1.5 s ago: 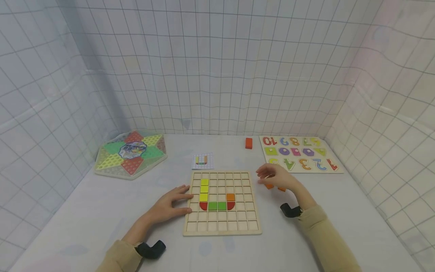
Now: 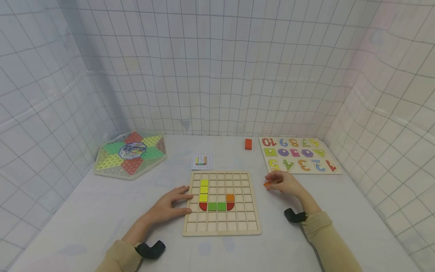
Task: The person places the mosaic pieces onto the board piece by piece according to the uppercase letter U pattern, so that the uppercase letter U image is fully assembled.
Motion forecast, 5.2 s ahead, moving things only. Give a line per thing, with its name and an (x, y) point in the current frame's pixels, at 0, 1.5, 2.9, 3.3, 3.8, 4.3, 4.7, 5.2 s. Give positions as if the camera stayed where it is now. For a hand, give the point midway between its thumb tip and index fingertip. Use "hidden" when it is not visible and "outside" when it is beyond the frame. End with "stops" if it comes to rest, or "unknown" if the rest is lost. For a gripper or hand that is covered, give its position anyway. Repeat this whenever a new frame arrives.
orange square mosaic tile: (268, 185) (255, 179) (230, 189) stops
right hand: (260, 183) (248, 179) (223, 188) (222, 188) (223, 187) (242, 176) (259, 176) (265, 178)

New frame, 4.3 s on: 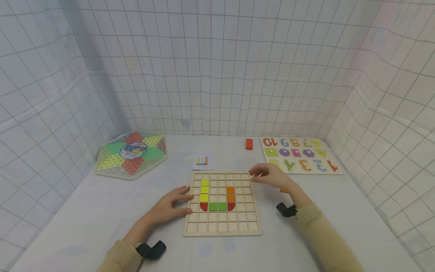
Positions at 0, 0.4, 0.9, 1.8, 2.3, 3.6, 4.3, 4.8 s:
orange square mosaic tile: (283, 190) (283, 190) (283, 190) (284, 189) (284, 188) (272, 180) (234, 176) (230, 182)
right hand: (243, 177) (260, 176) (266, 179) (272, 184) (273, 186) (263, 177) (224, 175) (220, 180)

